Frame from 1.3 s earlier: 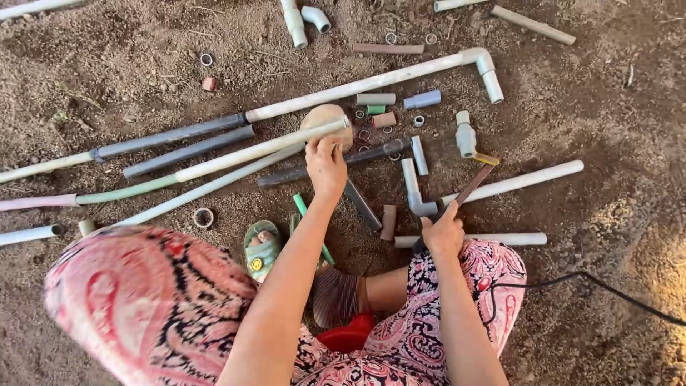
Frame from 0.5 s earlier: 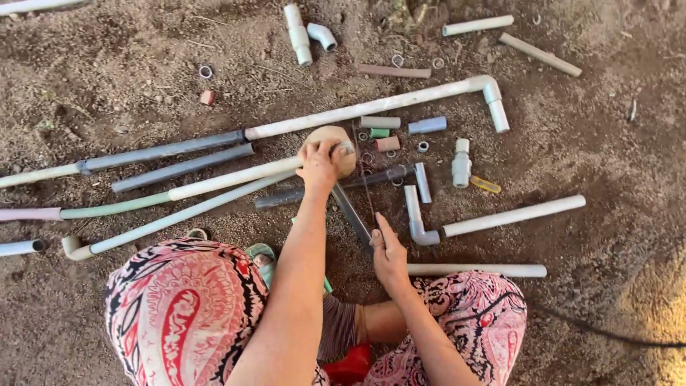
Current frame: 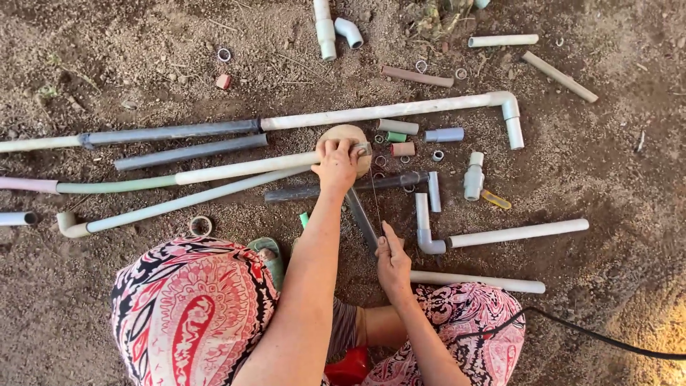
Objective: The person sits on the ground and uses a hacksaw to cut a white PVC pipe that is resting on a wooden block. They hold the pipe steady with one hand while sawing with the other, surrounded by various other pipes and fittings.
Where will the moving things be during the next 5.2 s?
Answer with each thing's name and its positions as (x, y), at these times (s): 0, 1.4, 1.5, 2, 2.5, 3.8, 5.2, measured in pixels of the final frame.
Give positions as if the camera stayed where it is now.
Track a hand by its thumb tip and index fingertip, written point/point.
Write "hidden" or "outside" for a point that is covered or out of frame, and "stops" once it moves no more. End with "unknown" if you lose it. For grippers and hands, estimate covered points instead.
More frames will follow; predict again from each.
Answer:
hacksaw blade: (374, 193) (370, 179) (374, 190) (372, 185) (366, 146) (370, 165) (370, 152)
right hand: (385, 239)/(387, 224) (377, 229)/(381, 212) (382, 237)/(386, 220) (380, 232)/(381, 219) (366, 176)/(371, 163) (373, 215)/(378, 199) (372, 193)/(377, 181)

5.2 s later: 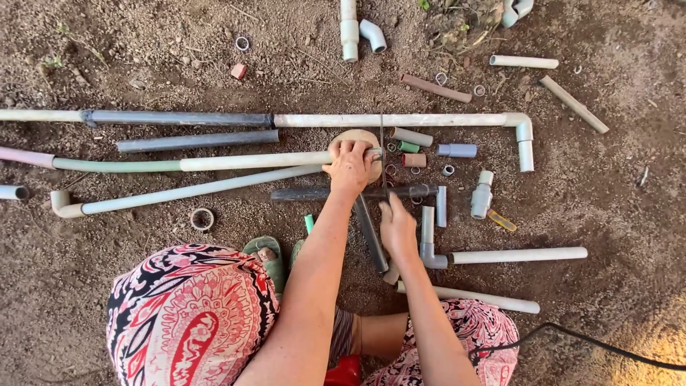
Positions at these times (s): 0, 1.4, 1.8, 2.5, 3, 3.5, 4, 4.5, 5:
hacksaw blade: (384, 161) (383, 156) (385, 185) (384, 165) (384, 167) (383, 159) (385, 177) (383, 157) (384, 176)
right hand: (382, 204)/(388, 191) (384, 196)/(385, 184) (388, 232)/(389, 218) (378, 212)/(382, 197) (385, 213)/(386, 200) (379, 201)/(384, 187) (383, 221)/(386, 208) (378, 192)/(383, 181) (382, 222)/(384, 211)

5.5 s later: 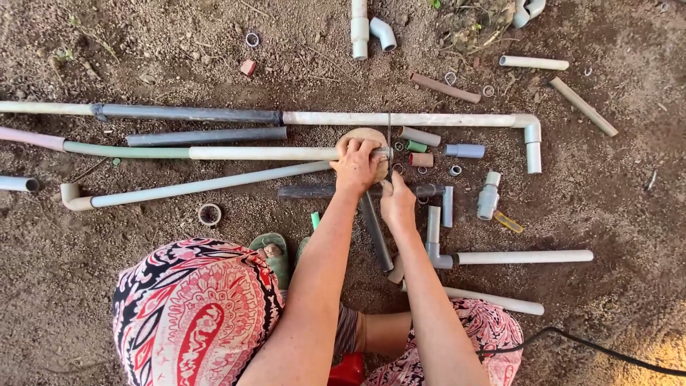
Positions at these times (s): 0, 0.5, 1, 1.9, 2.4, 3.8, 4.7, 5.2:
hacksaw blade: (390, 151) (389, 153) (390, 161) (391, 166) (390, 167) (390, 146) (391, 168) (389, 158)
right hand: (388, 181)/(392, 172) (395, 178)/(393, 172) (397, 199)/(392, 192) (395, 207)/(391, 203) (398, 206)/(391, 206) (394, 167)/(390, 168) (400, 207)/(391, 207) (391, 186)/(387, 187)

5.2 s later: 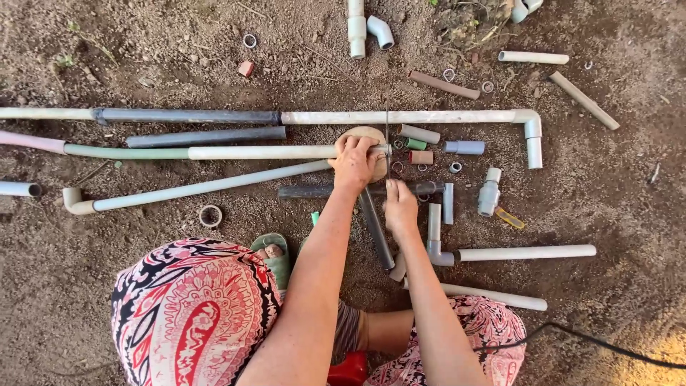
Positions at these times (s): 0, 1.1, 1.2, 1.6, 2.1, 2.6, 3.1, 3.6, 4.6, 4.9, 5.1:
hacksaw blade: (387, 154) (386, 158) (387, 177) (388, 185) (388, 146) (389, 195) (388, 145) (389, 194) (389, 193) (387, 165) (386, 144)
right hand: (389, 182)/(385, 184) (392, 190)/(387, 191) (392, 217)/(388, 219) (398, 229)/(391, 229) (391, 167)/(384, 172) (397, 242)/(392, 241) (391, 164)/(385, 170) (396, 238)/(392, 236) (398, 239)/(392, 237) (395, 201)/(389, 204) (390, 166)/(384, 170)

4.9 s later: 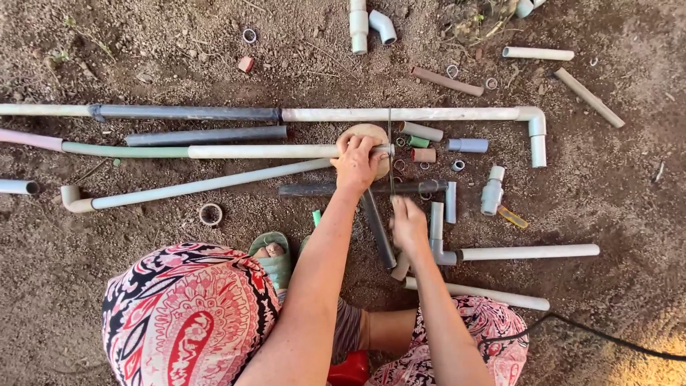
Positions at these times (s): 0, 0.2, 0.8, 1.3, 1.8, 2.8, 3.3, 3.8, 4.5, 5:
long white PVC pipe with green and pink sections: (203, 152) (203, 155) (204, 151) (202, 151) (196, 158) (179, 180) stops
hacksaw blade: (390, 163) (389, 141) (392, 190) (389, 144) (391, 185) (409, 240) (415, 273) (414, 272) (422, 244) (423, 218)
left hand: (383, 155)/(378, 144) (383, 154)/(379, 143) (383, 153)/(379, 141) (381, 153)/(376, 142) (375, 162)/(365, 146) outside/(292, 378) (371, 307)/(360, 270) (490, 358)/(494, 293) (440, 281)/(436, 287) (435, 262)/(428, 262)
right hand: (398, 199)/(391, 202) (393, 164)/(387, 168) (401, 236)/(393, 235) (391, 166)/(384, 172) (399, 229)/(393, 225) (410, 276)/(400, 270) (417, 303)/(412, 284) (413, 318)/(416, 295) (479, 350)/(464, 329) (512, 297)/(510, 288)

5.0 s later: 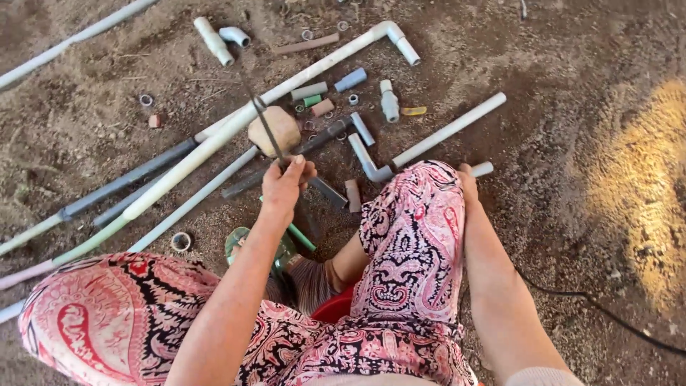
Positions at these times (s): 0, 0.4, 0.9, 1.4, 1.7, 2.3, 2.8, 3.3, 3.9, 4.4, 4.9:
long white PVC pipe with green and pink sections: (139, 204) (139, 204) (139, 204) (152, 200) stops
hacksaw blade: (269, 133) (268, 119) (336, 178) (304, 140) (300, 148) (293, 145) (270, 110) (273, 123) (266, 111) (280, 130) (268, 109)
left hand: (301, 159)/(299, 162) (307, 142)/(315, 149) (328, 150)/(331, 152) (280, 130)/(272, 123) (275, 129)/(270, 126) (272, 138)/(267, 121) (281, 144)/(263, 119) (275, 142)/(260, 119) (270, 136)/(258, 119) stops
right hand: (452, 178)/(450, 173) (463, 152)/(465, 147) (339, 194)/(340, 176) (328, 174)/(326, 164) (321, 174)/(320, 165) (317, 183)/(318, 172) (280, 131)/(285, 122) (294, 164)/(297, 150) (281, 145)/(285, 132) (304, 170)/(305, 156) (282, 142)/(287, 130)

